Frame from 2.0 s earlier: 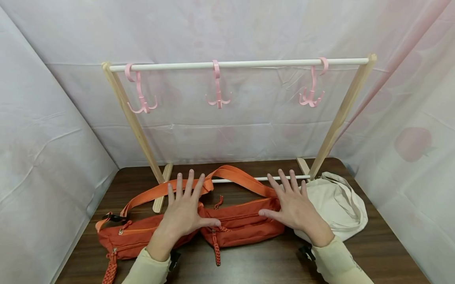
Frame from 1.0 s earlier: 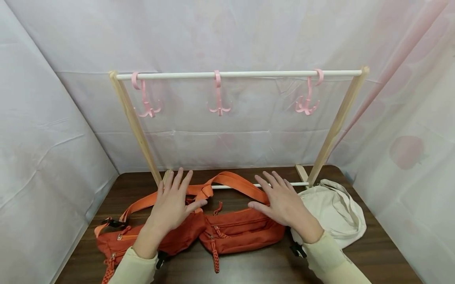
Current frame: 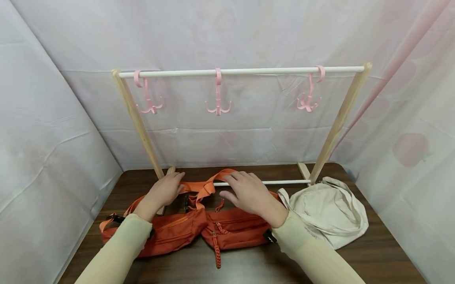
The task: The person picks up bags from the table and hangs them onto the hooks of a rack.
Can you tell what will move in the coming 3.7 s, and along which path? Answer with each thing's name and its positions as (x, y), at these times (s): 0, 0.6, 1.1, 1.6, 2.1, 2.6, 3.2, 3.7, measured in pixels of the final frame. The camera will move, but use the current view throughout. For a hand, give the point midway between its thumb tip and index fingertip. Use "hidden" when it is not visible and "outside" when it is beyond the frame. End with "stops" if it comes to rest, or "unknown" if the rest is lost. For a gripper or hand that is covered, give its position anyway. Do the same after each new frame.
orange waist bag: (164, 233) (164, 233) (164, 233) (163, 235) (160, 235) (156, 237) (154, 238) (149, 238)
left hand: (182, 181) (183, 190) (181, 193) (179, 193) (178, 191) (168, 185) (151, 175) (143, 165)
right hand: (220, 187) (215, 188) (209, 188) (194, 184) (196, 191) (191, 175) (194, 164) (190, 155)

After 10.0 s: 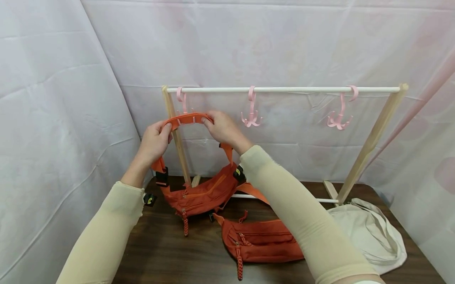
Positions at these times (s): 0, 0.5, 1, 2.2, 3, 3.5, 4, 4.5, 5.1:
orange waist bag: (203, 196) (198, 199) (200, 199) (216, 198) stops
orange waist bag: (262, 241) (262, 241) (262, 241) (262, 241) (262, 241) (262, 241) (265, 238) (268, 238) (271, 238)
left hand: (170, 127) (169, 136) (171, 155) (184, 160) (246, 184) (252, 186) (248, 190) (253, 191) (261, 183)
right hand: (199, 121) (203, 131) (210, 145) (240, 157) (266, 185) (269, 195) (270, 202) (278, 196) (288, 184)

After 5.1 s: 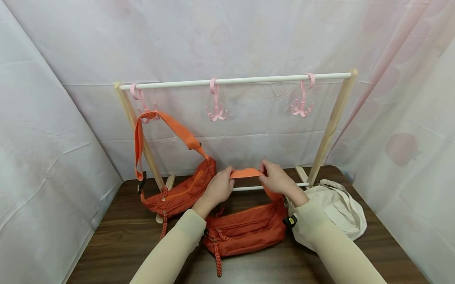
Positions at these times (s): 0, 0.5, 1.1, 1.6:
orange waist bag: (245, 230) (244, 230) (238, 227) (238, 198)
left hand: (235, 177) (233, 168) (223, 160) (213, 149)
right hand: (260, 175) (254, 163) (246, 155) (244, 141)

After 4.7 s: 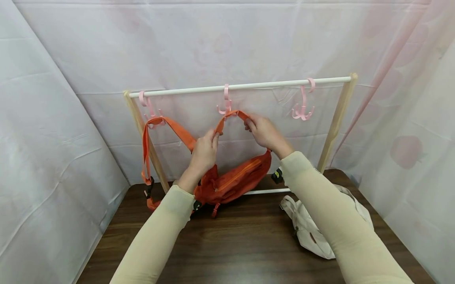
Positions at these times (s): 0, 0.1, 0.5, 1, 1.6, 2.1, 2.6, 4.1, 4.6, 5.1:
cream shoulder bag: (316, 228) (316, 228) (316, 228) (316, 228) (316, 228) (316, 228) (316, 228) (322, 221) (310, 221) (289, 222)
left hand: (219, 134) (220, 137) (218, 147) (211, 156) (207, 160) (216, 165) (251, 183) (282, 198) (268, 187) (262, 173)
right hand: (244, 122) (246, 126) (246, 137) (248, 148) (259, 149) (276, 159) (295, 180) (322, 217) (336, 178) (343, 144)

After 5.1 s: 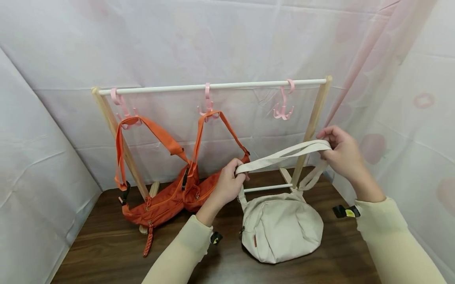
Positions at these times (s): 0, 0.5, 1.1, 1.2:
left hand: (245, 173) (255, 143) (268, 133) (267, 128)
right hand: (320, 143) (297, 139) (293, 128) (293, 124)

